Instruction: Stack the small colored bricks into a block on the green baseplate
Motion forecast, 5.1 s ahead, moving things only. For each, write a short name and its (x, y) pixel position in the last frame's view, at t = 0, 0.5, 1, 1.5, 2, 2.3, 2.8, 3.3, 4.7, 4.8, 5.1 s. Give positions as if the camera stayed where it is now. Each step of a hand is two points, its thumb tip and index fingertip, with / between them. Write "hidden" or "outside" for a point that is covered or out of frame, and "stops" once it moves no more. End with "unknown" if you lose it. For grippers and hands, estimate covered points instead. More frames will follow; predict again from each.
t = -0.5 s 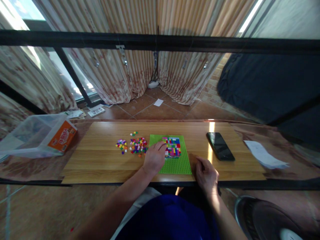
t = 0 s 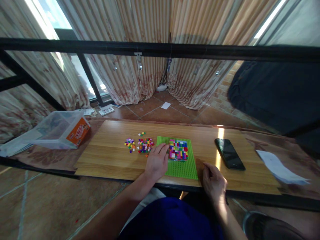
left hand: (166, 154)/(169, 147) (136, 151)/(139, 146) (142, 149)/(143, 150) (169, 152)/(171, 153) (170, 153)/(170, 154) (167, 152)/(169, 150) (169, 152)/(172, 152) stops

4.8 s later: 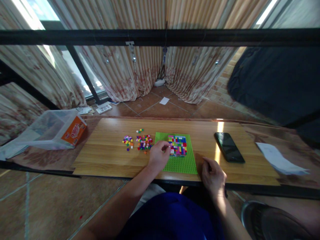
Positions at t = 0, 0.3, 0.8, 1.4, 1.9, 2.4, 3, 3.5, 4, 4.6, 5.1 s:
left hand: (169, 148)/(171, 149) (169, 146)/(173, 149) (168, 146)/(172, 148) (169, 147)/(173, 148) (146, 154)/(150, 152) (146, 154)/(149, 154) (161, 151)/(164, 150) (169, 145)/(173, 145) (172, 147)/(176, 147) (171, 146)/(174, 147) (171, 145)/(170, 140)

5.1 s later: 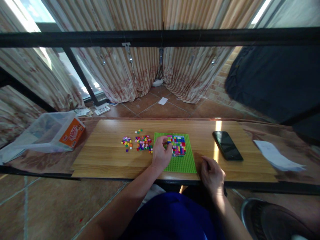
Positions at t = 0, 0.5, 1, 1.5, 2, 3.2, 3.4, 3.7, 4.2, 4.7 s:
left hand: (170, 144)/(169, 140) (169, 144)/(169, 140) (154, 147)/(155, 144) (150, 153)/(152, 151) (162, 150)/(165, 147) (172, 146)/(176, 146) (173, 146)/(176, 148) (173, 146)/(175, 149) (173, 148)/(175, 148) (160, 149)/(160, 142)

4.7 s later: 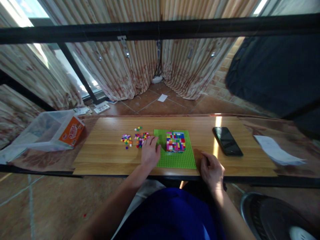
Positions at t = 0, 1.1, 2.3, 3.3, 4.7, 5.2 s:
left hand: (159, 145)/(160, 139) (145, 151)/(153, 145) (163, 144)/(166, 139) (167, 146)/(170, 142) (173, 143)/(177, 140) (175, 145)/(177, 144)

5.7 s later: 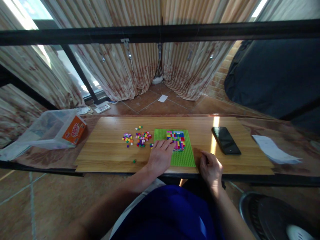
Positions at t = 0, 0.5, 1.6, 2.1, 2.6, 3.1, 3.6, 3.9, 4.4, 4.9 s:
pile of small colored bricks: (138, 138) (138, 138) (138, 138) (138, 138) (138, 138) (138, 138) (138, 138) (138, 138) (139, 138) (143, 143)
left hand: (170, 152)/(174, 145) (134, 160)/(132, 150) (152, 153)/(154, 153) (175, 143)/(178, 145) (176, 142)/(179, 144) (175, 142)/(179, 144) (175, 144)/(179, 144) (144, 141)/(145, 135) (134, 134)/(132, 128) (139, 137)/(143, 132)
right hand: (203, 155)/(200, 153) (203, 155)/(201, 153) (203, 156)/(200, 153) (203, 155)/(200, 153) (203, 155)/(200, 153) (203, 155)/(200, 153) (203, 155)/(199, 153) (203, 157)/(202, 154) (139, 132)/(138, 126) (142, 130)/(139, 130)

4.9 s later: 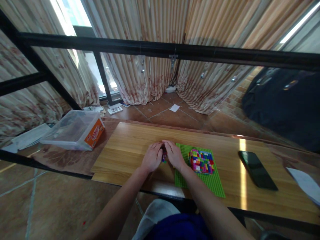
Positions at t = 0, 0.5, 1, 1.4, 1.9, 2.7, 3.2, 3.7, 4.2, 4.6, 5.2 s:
small yellow brick: hidden hidden hidden hidden (174, 168) (190, 175) (208, 164) (207, 162) stops
left hand: (161, 149)/(164, 145) (166, 154)/(170, 149) (149, 146)/(150, 140) (153, 137)/(152, 133) stops
right hand: (166, 143)/(160, 142) (173, 150)/(167, 148) (178, 166)/(174, 161) (173, 170)/(172, 168) (175, 170)/(172, 169) (193, 178)/(189, 175) (210, 165)/(207, 163) (209, 164)/(206, 163) stops

